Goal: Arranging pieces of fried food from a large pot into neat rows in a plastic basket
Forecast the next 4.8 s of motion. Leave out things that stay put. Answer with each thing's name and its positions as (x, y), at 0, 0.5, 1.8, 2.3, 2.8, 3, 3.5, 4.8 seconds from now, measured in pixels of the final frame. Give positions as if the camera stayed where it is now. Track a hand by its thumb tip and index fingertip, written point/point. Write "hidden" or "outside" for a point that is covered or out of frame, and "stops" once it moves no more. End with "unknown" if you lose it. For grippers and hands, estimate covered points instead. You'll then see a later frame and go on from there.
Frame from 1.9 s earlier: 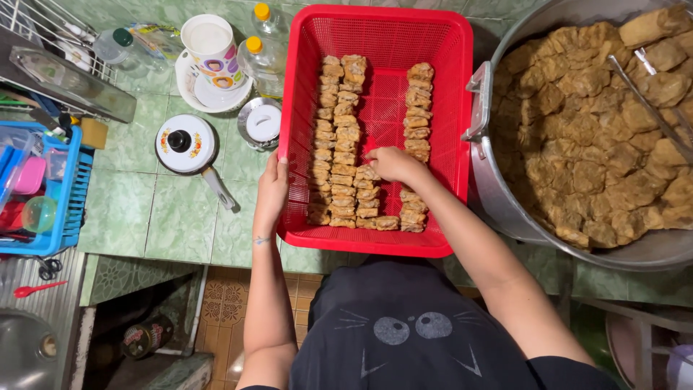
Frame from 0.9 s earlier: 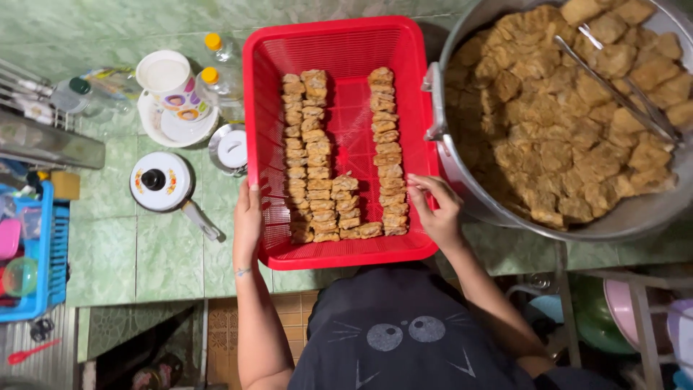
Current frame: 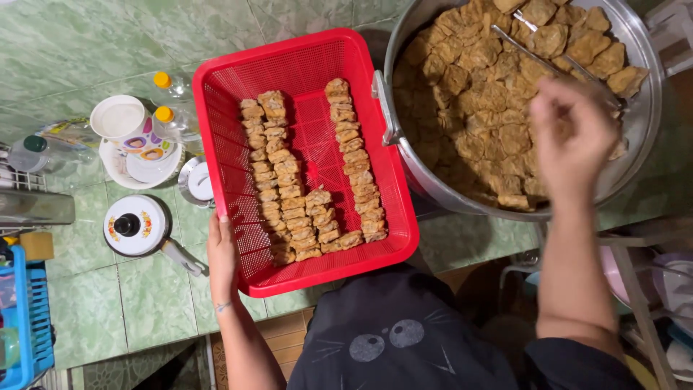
dimpled fried tofu piece: (550, 40) (550, 40) (584, 13) (480, 96) (393, 150) (393, 149) (342, 160) (348, 229)
right hand: (543, 92)/(536, 89) (532, 72)/(537, 60) (598, 10)/(610, 1) (495, 86)/(476, 80) (414, 144)/(407, 136) (415, 140)/(404, 134) (355, 157)/(348, 142) (346, 224)/(351, 223)

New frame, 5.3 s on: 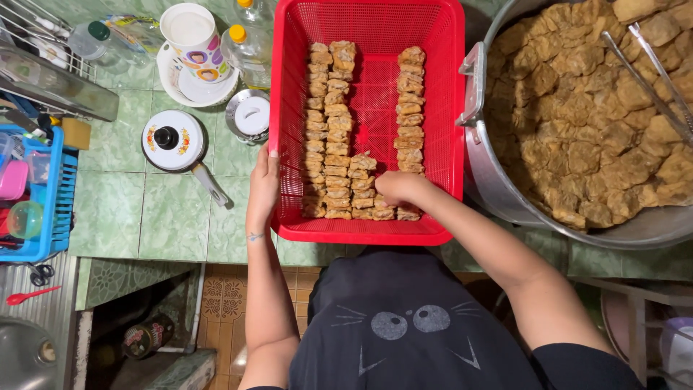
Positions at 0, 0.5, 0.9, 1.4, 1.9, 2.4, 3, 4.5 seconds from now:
flat square fried tofu piece: (570, 218) (570, 218) (570, 218) (570, 218) (570, 218) (567, 212) (607, 172) (440, 125)
right hand: (387, 211)/(391, 200) (389, 212)/(393, 205) (423, 148)/(420, 121) (668, 151)/(669, 142) (582, 198)/(592, 204) (557, 219)/(567, 204) (642, 159)/(623, 161) (422, 129)/(462, 129)

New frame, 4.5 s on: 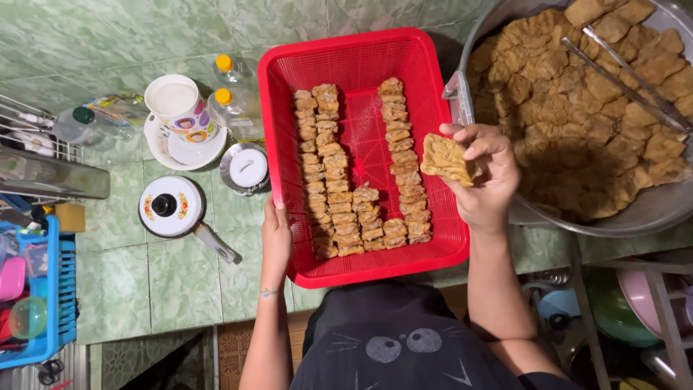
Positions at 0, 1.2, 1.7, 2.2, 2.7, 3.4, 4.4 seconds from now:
flat square fried tofu piece: (448, 159) (392, 191) (391, 215) (388, 218) (387, 219) (394, 219) (394, 219)
left hand: (278, 199)/(277, 188) (279, 202)/(277, 188) (279, 203)/(278, 188) (279, 203)/(278, 188) (280, 204)/(278, 189) (279, 205)/(277, 192) (285, 205)/(289, 199)
right hand: (432, 166)/(471, 161) (401, 202)/(392, 185) (401, 224)/(397, 209) (400, 223)/(398, 223) (392, 220)/(399, 222) (392, 220)/(398, 207) (669, 79)/(664, 69)

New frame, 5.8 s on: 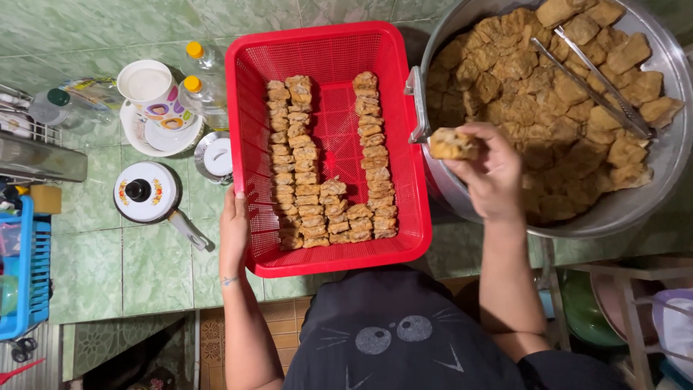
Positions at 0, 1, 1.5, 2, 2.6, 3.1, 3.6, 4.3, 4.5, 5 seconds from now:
stuffed fried tofu piece: (454, 144) (415, 163) (415, 172) (403, 163) (358, 194) (357, 203) (356, 201) (353, 203) (351, 202) (357, 204)
right hand: (443, 158)/(462, 126) (408, 174)/(424, 150) (411, 187)/(424, 158) (414, 174)/(396, 138) (351, 190)/(351, 182) (357, 196)/(359, 197) (355, 211)/(354, 199) (358, 208)/(361, 202) (354, 205)/(356, 197) (436, 206)/(428, 187)

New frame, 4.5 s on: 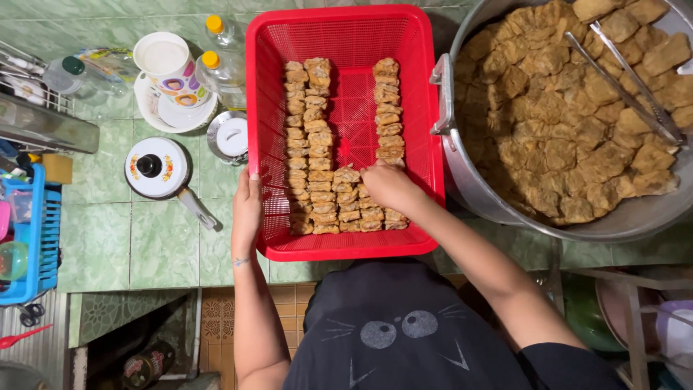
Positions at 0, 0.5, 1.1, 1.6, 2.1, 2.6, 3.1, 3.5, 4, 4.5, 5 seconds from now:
plump fried tofu piece: (677, 90) (677, 90) (677, 90) (677, 99) outside (499, 136) (442, 152) (440, 154) (430, 152) (380, 146) (367, 167)
right hand: (367, 193)/(370, 185) (459, 199)/(452, 179) outside (673, 105)/(683, 76) (690, 93)/outside (523, 138)/(503, 119) (463, 152)/(451, 127) (461, 153)/(449, 131) (465, 141)/(436, 125) (371, 157)/(379, 133) (371, 183)/(367, 166)

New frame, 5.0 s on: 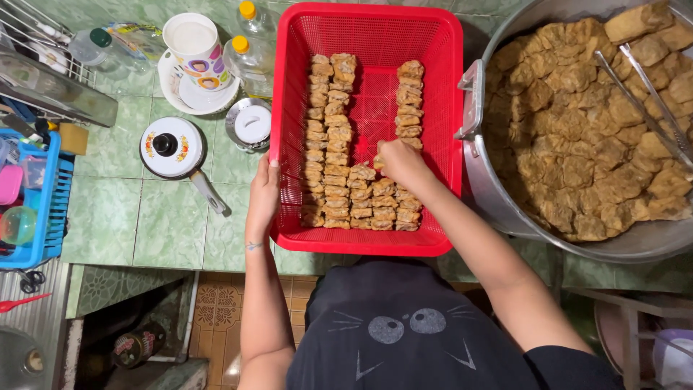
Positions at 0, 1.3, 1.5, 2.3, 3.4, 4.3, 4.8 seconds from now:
plump fried tofu piece: (380, 163) (381, 173) (380, 174) (395, 173) stops
lumpy fried tofu piece: (666, 206) (666, 206) (666, 206) (666, 206) (648, 195) (461, 161) (452, 163)
right hand: (382, 179)/(380, 162) (389, 183)/(378, 171) (392, 183)/(379, 172) (500, 209)/(493, 189) (619, 201)/(652, 189) (461, 172)/(460, 149) (464, 160)/(446, 168)

